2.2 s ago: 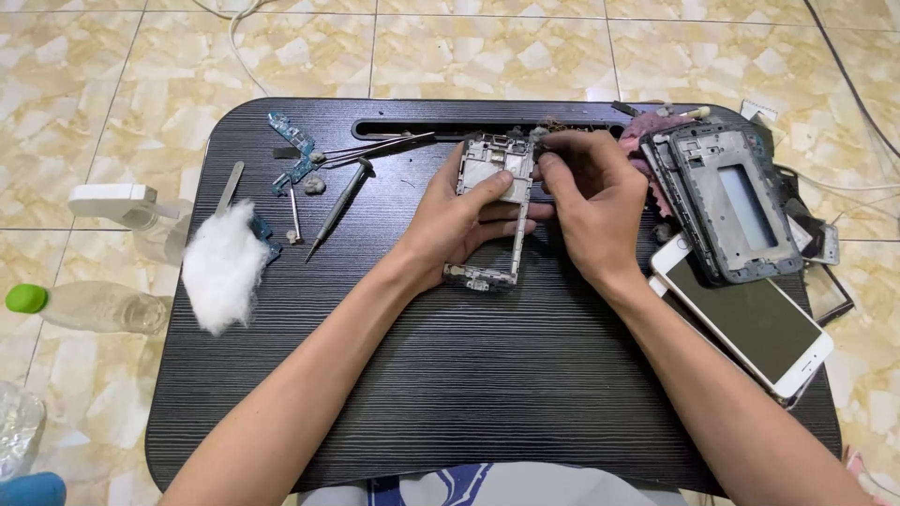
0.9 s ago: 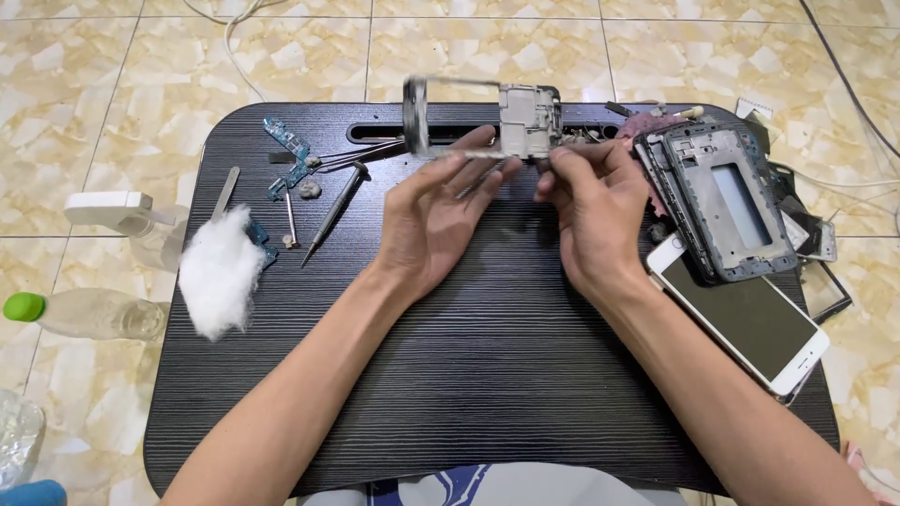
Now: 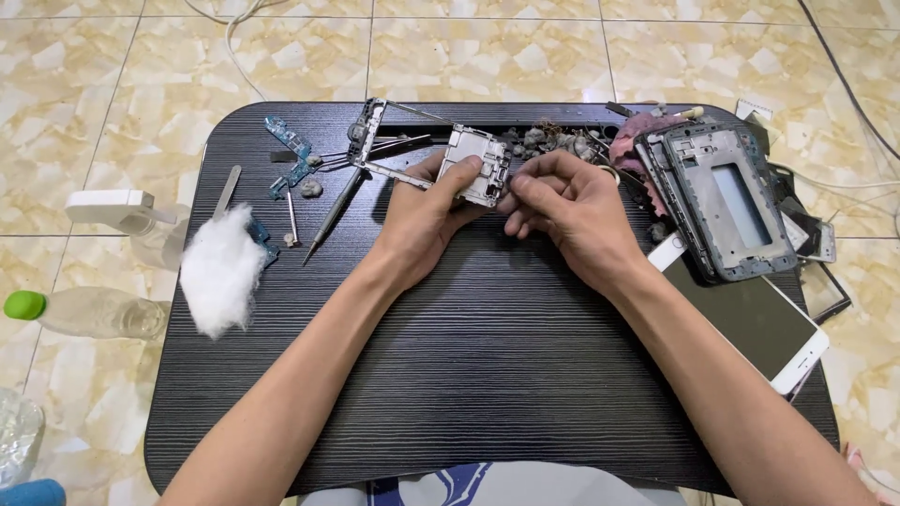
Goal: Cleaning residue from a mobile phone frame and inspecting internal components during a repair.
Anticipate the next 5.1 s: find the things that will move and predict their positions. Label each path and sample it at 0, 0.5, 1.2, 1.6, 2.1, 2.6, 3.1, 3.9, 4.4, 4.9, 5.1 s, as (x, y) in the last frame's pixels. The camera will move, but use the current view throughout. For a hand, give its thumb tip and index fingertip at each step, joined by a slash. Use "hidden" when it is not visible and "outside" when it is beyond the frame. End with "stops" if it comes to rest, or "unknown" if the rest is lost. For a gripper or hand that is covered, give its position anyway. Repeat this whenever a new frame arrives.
left hand: (479, 160)/(478, 151) (480, 160)/(478, 152) (481, 159)/(474, 154) (480, 160)/(470, 155) (477, 160)/(470, 155) (480, 158)/(472, 153) (476, 160)/(469, 154) (476, 162)/(468, 158) (476, 165)/(466, 158) stops
right hand: (515, 178)/(515, 173) (509, 181)/(510, 178) (507, 181)/(508, 190) (501, 188)/(505, 197) (509, 178)/(509, 188) (506, 176)/(511, 189) (498, 183)/(508, 203) (493, 181)/(505, 202) (498, 176)/(505, 195) stops

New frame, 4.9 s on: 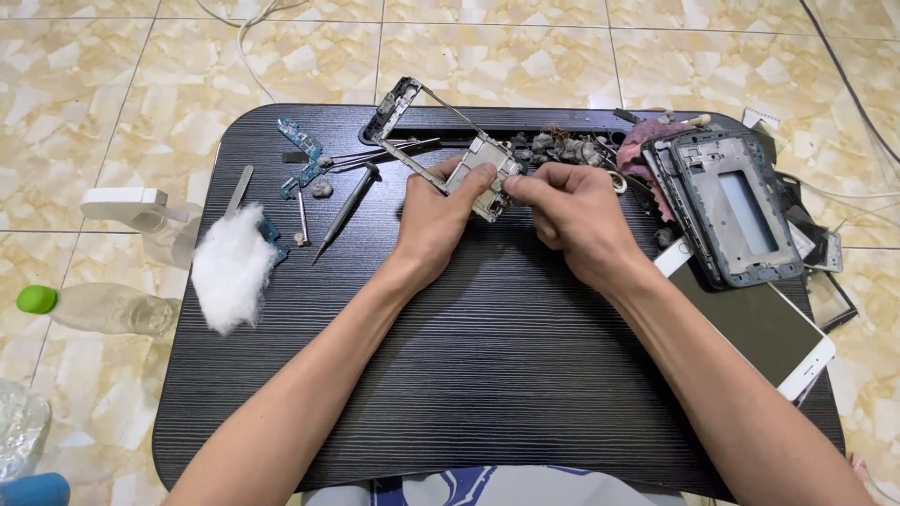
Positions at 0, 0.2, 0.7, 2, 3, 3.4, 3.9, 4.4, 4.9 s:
left hand: (482, 165)/(470, 162) (485, 166)/(469, 162) (483, 168)/(471, 162) (484, 169)/(476, 164) (499, 166)/(489, 160) (481, 168)/(471, 163) (496, 160)/(489, 157) (496, 158)/(489, 154) (506, 158)/(497, 158)

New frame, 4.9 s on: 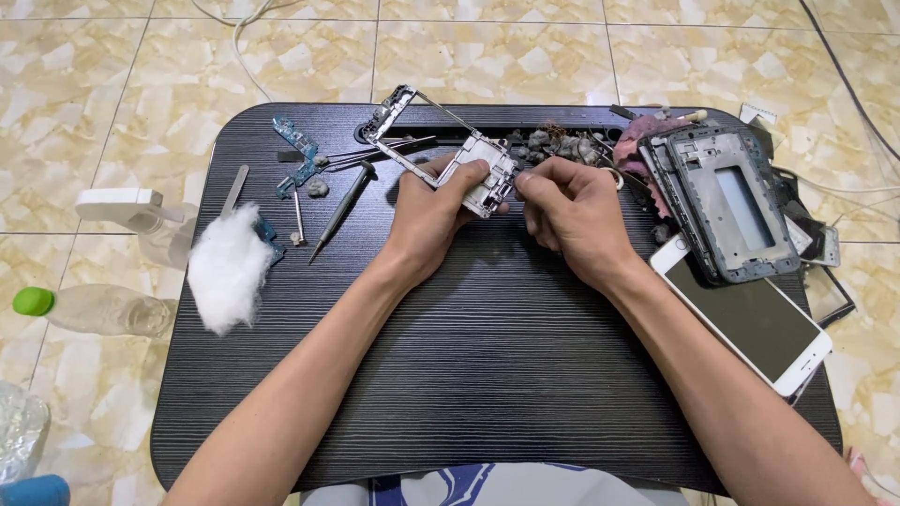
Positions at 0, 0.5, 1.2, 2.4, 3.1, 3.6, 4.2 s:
left hand: (502, 156)/(492, 156) (497, 163)/(482, 156) (480, 166)/(468, 159) (495, 161)/(485, 158) (496, 162)/(493, 162) stops

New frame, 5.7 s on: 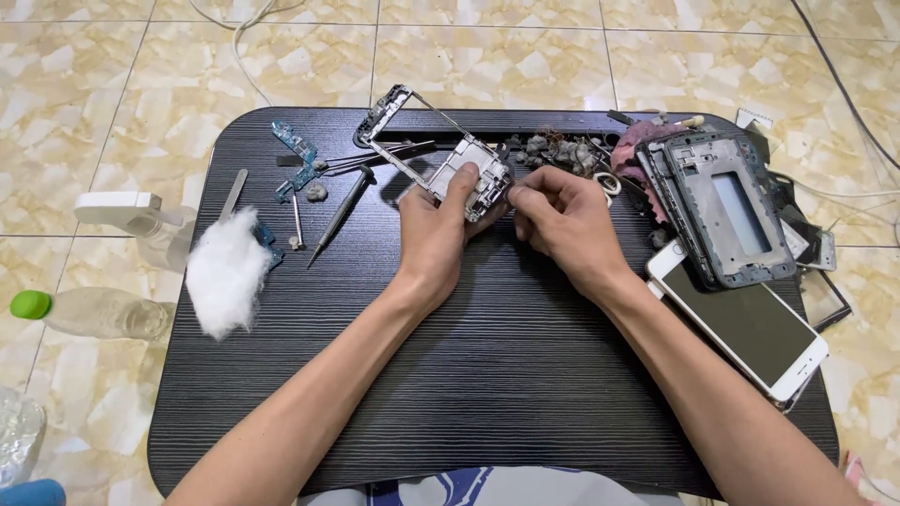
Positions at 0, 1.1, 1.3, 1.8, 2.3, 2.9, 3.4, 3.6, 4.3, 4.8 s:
left hand: (477, 163)/(486, 168) (474, 175)/(482, 173) (466, 181)/(474, 182) (463, 183)/(468, 184) (459, 182)/(465, 185) (450, 177)/(460, 194) (469, 165)/(471, 189) (464, 169)/(469, 194) (466, 170)/(465, 198) (468, 166)/(464, 202)

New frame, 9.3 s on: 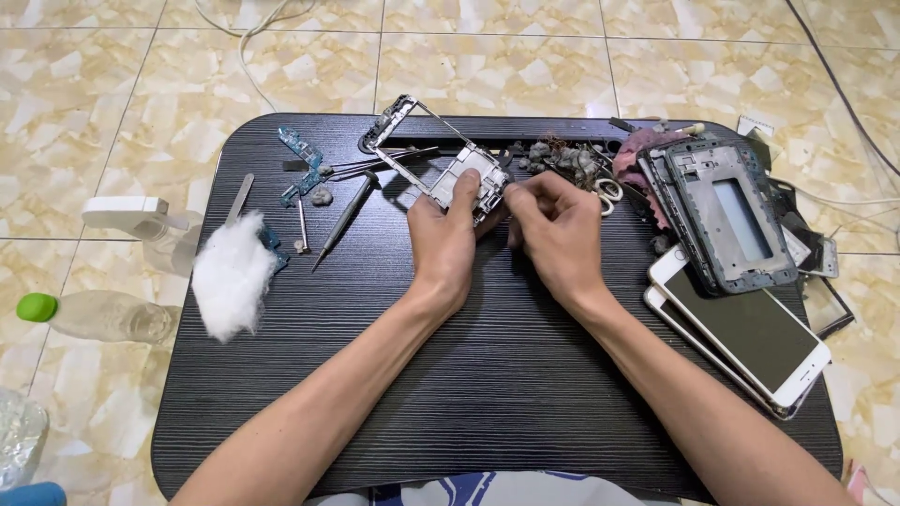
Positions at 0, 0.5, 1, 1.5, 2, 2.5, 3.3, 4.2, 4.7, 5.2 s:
left hand: (456, 184)/(451, 207) (459, 187)/(456, 207) (470, 180)/(470, 201) (471, 178)/(466, 200) (457, 188)/(461, 190) (465, 187)/(471, 195) (473, 175)/(465, 205) (478, 174)/(477, 203) (479, 176)/(478, 209) (484, 171)/(476, 204)

